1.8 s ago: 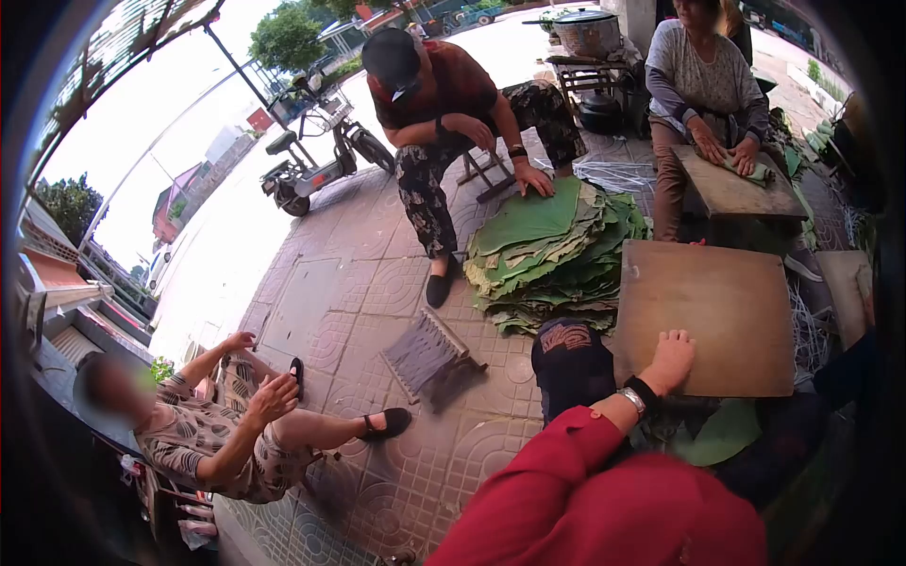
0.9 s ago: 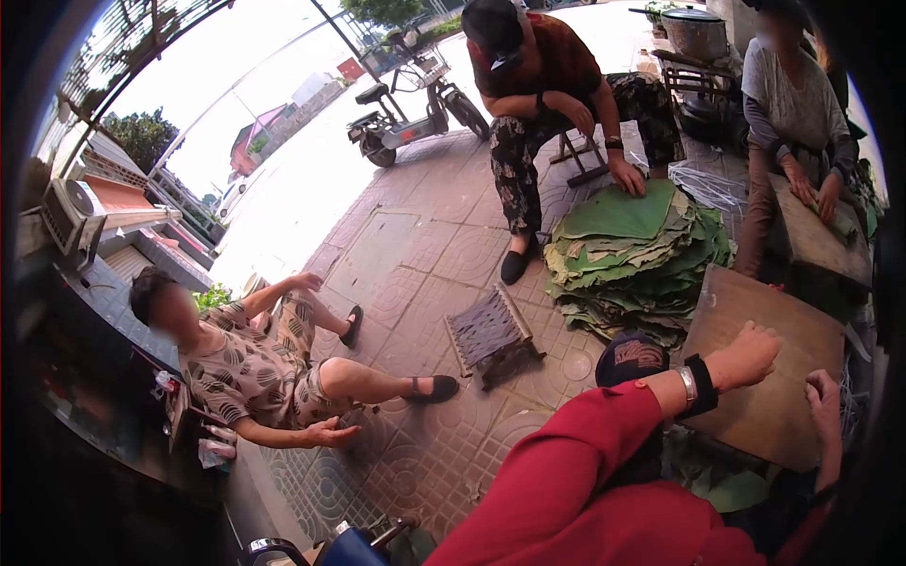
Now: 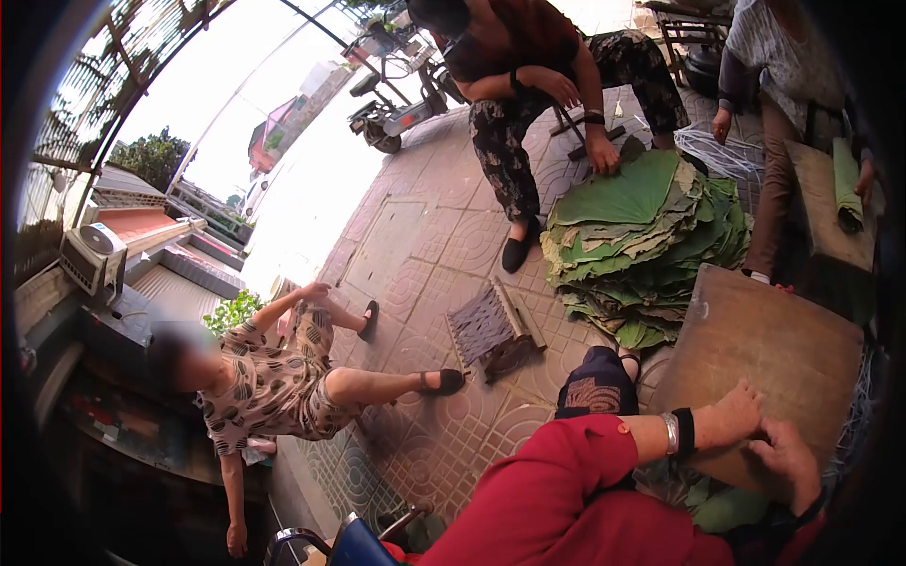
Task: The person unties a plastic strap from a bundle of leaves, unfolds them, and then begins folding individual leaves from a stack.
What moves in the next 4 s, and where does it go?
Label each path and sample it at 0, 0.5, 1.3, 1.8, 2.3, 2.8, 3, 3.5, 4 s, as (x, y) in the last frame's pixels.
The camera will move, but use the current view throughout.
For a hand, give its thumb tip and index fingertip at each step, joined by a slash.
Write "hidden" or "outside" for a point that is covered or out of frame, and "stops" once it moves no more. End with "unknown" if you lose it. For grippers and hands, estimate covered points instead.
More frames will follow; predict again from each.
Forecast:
left hand: (747, 427)/(747, 416) (746, 429)/(748, 418) (742, 418)/(746, 411) (715, 374)/(726, 347) (725, 365)/(730, 349) (742, 409)/(749, 394) (747, 415)/(756, 400) (754, 435)/(762, 423) (752, 441)/(765, 430)
right hand: (754, 450)/(753, 437) (750, 450)/(750, 434) (765, 433)/(768, 421) (831, 423)/(842, 423) (837, 425)/(851, 410) (765, 465)/(777, 425) (765, 460)/(780, 420) (748, 466)/(763, 430) (740, 464)/(755, 447)

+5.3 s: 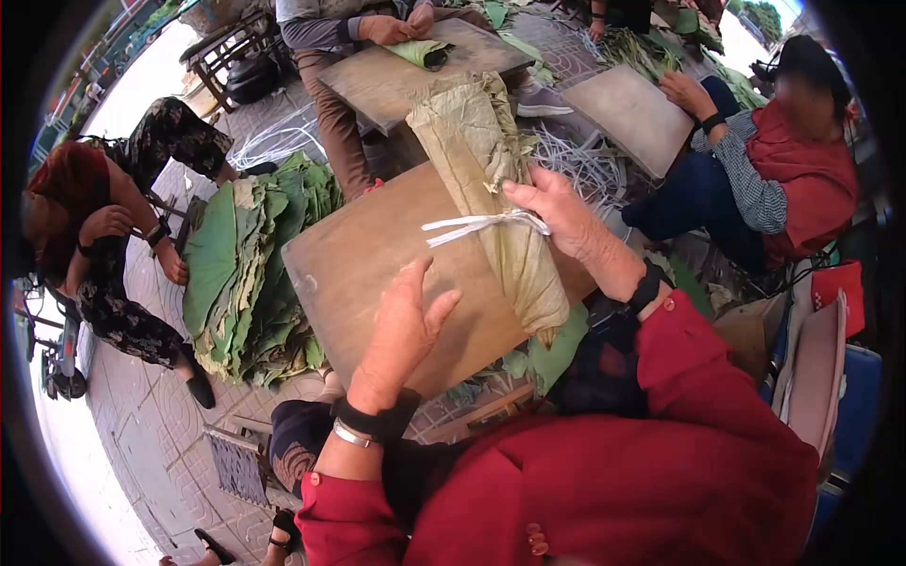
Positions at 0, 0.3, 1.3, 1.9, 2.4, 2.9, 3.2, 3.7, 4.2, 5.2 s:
bundle of dried lotus leaves: (491, 209) (458, 248) (472, 257) (471, 272) (463, 295) stops
white plastic strap: (488, 221) (450, 252) (461, 245) (449, 266) (450, 284) (445, 280) (436, 276) (428, 278) (435, 275) (465, 215)
left hand: (455, 297)/(429, 260) (477, 289)/(467, 262) (462, 292)/(457, 270) (465, 301)/(458, 281) (437, 272)/(432, 275) (374, 252)/(377, 241) (325, 258)/(327, 238) (343, 261)/(346, 238) (414, 277)/(404, 255) (352, 259)/(349, 250)
right hand: (508, 187)/(498, 189) (478, 211)/(458, 220) (479, 234)/(482, 233) (467, 272)/(463, 262) (461, 279)/(459, 273) (464, 272)/(463, 271) (463, 267)/(461, 267) (456, 274)/(441, 260) (463, 282)/(447, 274) (482, 224)/(483, 231)

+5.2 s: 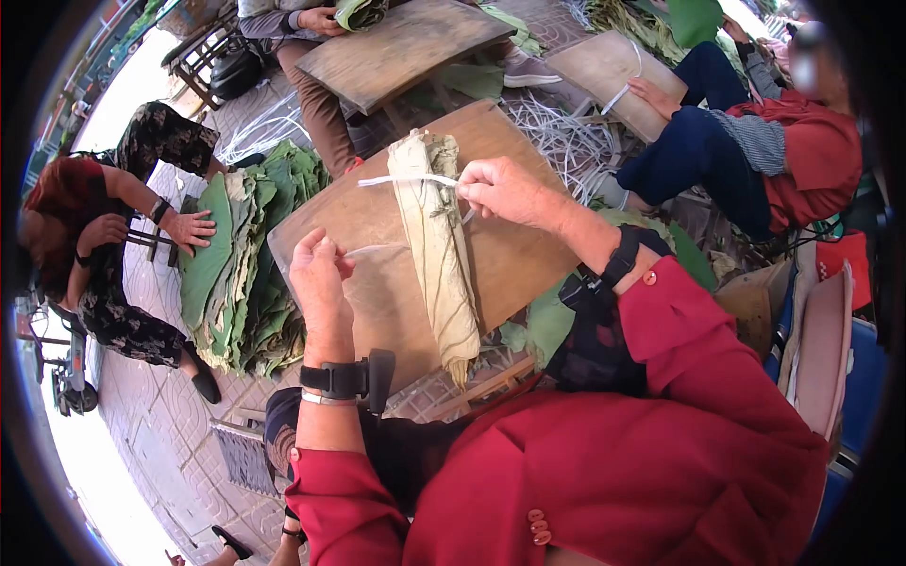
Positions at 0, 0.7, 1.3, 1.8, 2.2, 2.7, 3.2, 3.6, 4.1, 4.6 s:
bundle of dried lotus leaves: (436, 252) (449, 239) (459, 235) (457, 232) (431, 251) (415, 230) (411, 239) (412, 236) (423, 220) (421, 225)
white plastic strap: (442, 184) (456, 127) (627, 82) hidden hidden hidden hidden hidden hidden hidden
left hand: (331, 238)/(329, 230) (456, 285)/(450, 257) (440, 285)/(427, 262) (470, 289)/(474, 256) (473, 295)/(475, 270) (425, 280)/(418, 271) (397, 301)/(389, 287) (421, 300)/(417, 290) stops
right hand: (460, 192)/(463, 200) (479, 148)/(469, 162) (653, 71)/(648, 71) (518, 167)/(524, 167) (456, 233)/(464, 242) (445, 212)/(458, 216) (443, 210)/(456, 184) (440, 250)/(436, 218) (482, 194)/(474, 168) (534, 117)/(533, 101)

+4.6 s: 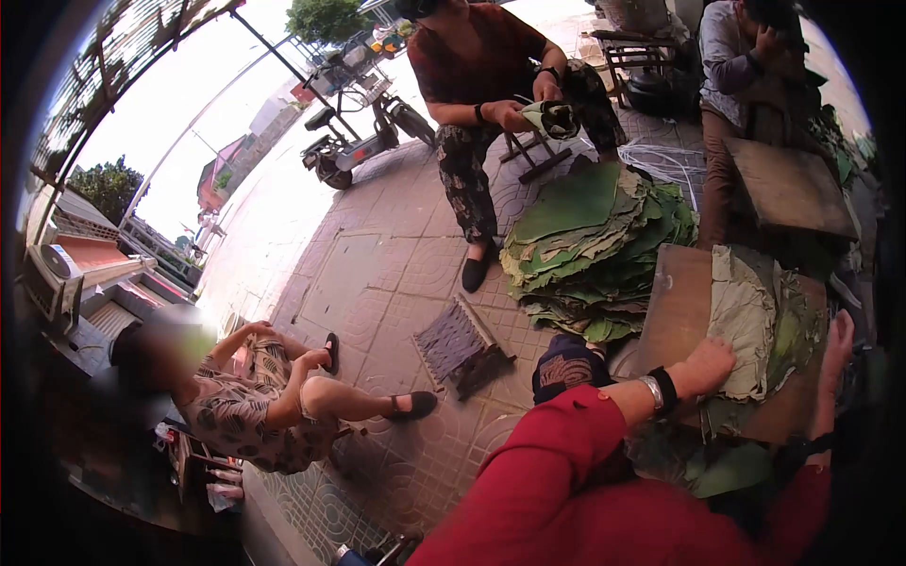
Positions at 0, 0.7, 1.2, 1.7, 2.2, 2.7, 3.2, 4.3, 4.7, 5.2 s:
bundle of dried lotus leaves: (753, 333) (754, 339) (755, 338) (760, 338) (753, 342) (749, 337) (722, 332) (731, 326) (739, 324) (730, 330)
left hand: (721, 371)/(723, 365) (720, 380)/(728, 363) (728, 374)/(728, 363) (756, 369)/(749, 344) (734, 346)/(738, 342) (717, 322)/(717, 322) (640, 326)/(633, 315) (715, 361)/(718, 353) (713, 361)/(718, 351) (723, 333)/(709, 338)
right hand: (837, 323)/(842, 310) (774, 331)/(780, 315) (780, 350)/(775, 355) (780, 334)/(770, 338) (790, 325)/(784, 325) (766, 354)/(768, 359) (772, 350)/(773, 354) (745, 360)/(753, 356) (744, 355)/(749, 355) (711, 372)/(713, 362)

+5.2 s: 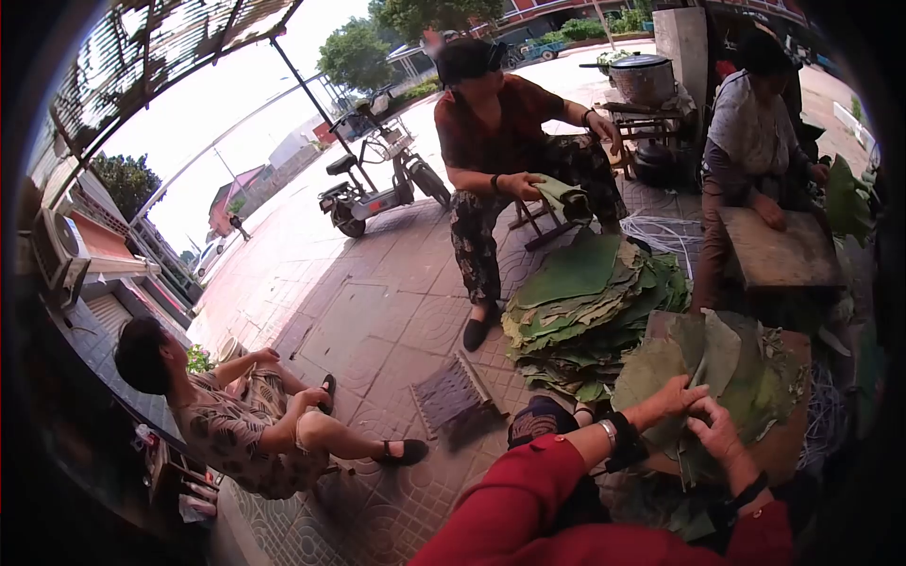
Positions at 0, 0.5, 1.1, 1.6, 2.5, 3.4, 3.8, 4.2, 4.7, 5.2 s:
bundle of dried lotus leaves: (711, 385) (709, 391) (712, 389) (731, 385) (741, 382) (728, 380) (727, 385) (724, 386) (726, 388) (723, 393)
left hand: (703, 389)/(691, 394) (654, 401)/(655, 386) (636, 382)/(638, 366) (690, 411)/(695, 394) (697, 398)/(696, 389) (693, 403)/(696, 381) (693, 417)/(687, 374) (694, 412)/(683, 372) (688, 405)/(680, 371) (685, 407)/(677, 373)
right hand: (690, 422)/(692, 414) (700, 422)/(706, 395) (701, 418)/(709, 394) (730, 389)/(733, 381) (696, 414)/(698, 395) (698, 422)/(709, 394) (720, 405)/(739, 378) (737, 399)/(754, 378) (739, 400)/(755, 378) (758, 403)/(776, 385)

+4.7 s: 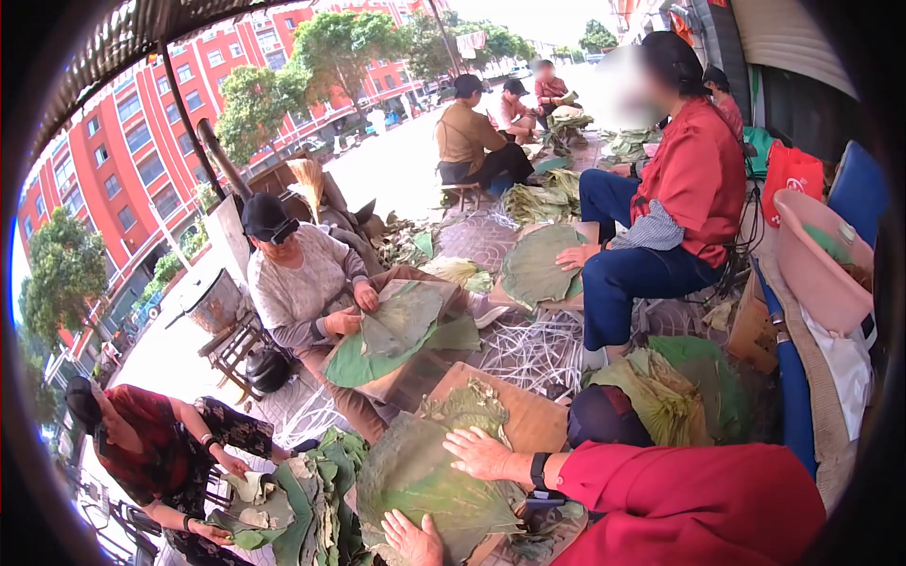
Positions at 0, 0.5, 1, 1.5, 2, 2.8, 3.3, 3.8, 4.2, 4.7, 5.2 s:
bundle of dried lotus leaves: (436, 477) (439, 481) (438, 484) (435, 489) (436, 490) (429, 486) (429, 475) (431, 458) (429, 451) stops
left hand: (429, 518)/(395, 512) (428, 522)/(396, 516) (430, 523)/(394, 516) (417, 526)/(381, 522) (415, 527)/(381, 521) (462, 510)/(444, 497) (471, 510)/(454, 499) (468, 508)/(456, 500) (470, 505)/(458, 500) (465, 505)/(460, 501) (458, 503)/(456, 499)
right hand: (456, 466)/(447, 442) (471, 447)/(467, 422) (494, 415)/(497, 391) (481, 443)/(475, 420) (483, 440)/(476, 417) (468, 441)/(464, 420) (474, 488)/(453, 479) (486, 502)/(471, 494) (489, 512)/(475, 503) (484, 515)/(471, 505) (481, 513)/(474, 506)

